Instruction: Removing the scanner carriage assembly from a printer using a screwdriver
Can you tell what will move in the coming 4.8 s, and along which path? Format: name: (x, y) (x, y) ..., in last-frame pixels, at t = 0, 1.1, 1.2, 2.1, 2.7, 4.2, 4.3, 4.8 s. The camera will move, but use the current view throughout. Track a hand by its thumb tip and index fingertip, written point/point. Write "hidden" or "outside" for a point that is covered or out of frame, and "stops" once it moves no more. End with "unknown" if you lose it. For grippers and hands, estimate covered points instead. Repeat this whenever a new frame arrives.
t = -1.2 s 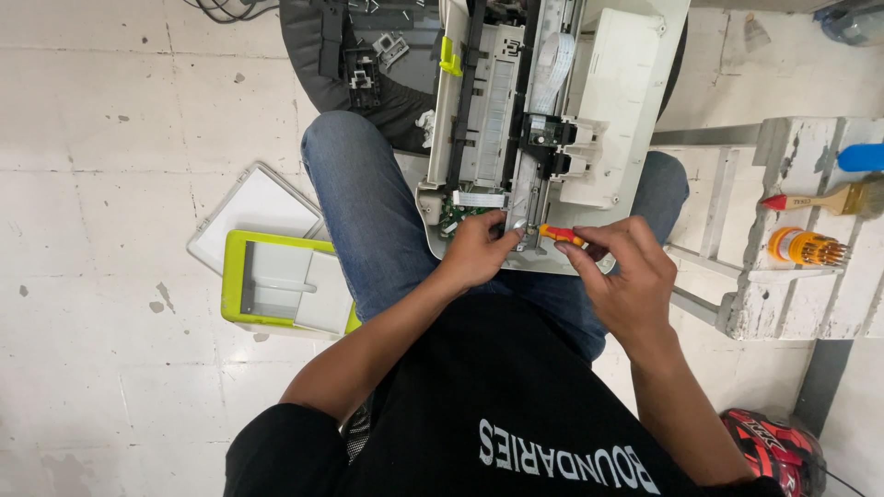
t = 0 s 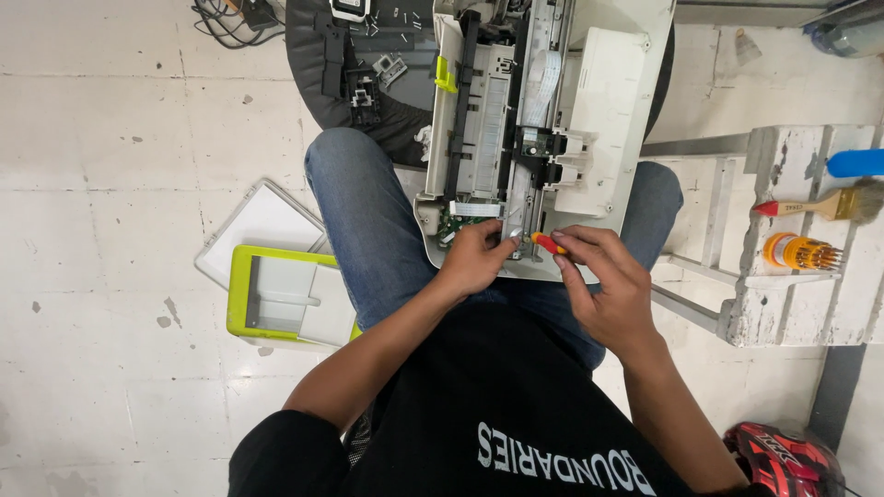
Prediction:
right hand: (558, 253)/(554, 234) (560, 247)/(570, 230) (562, 247)/(557, 236) (558, 251)/(557, 242) (559, 251)/(576, 237) (559, 247)/(561, 232) stops

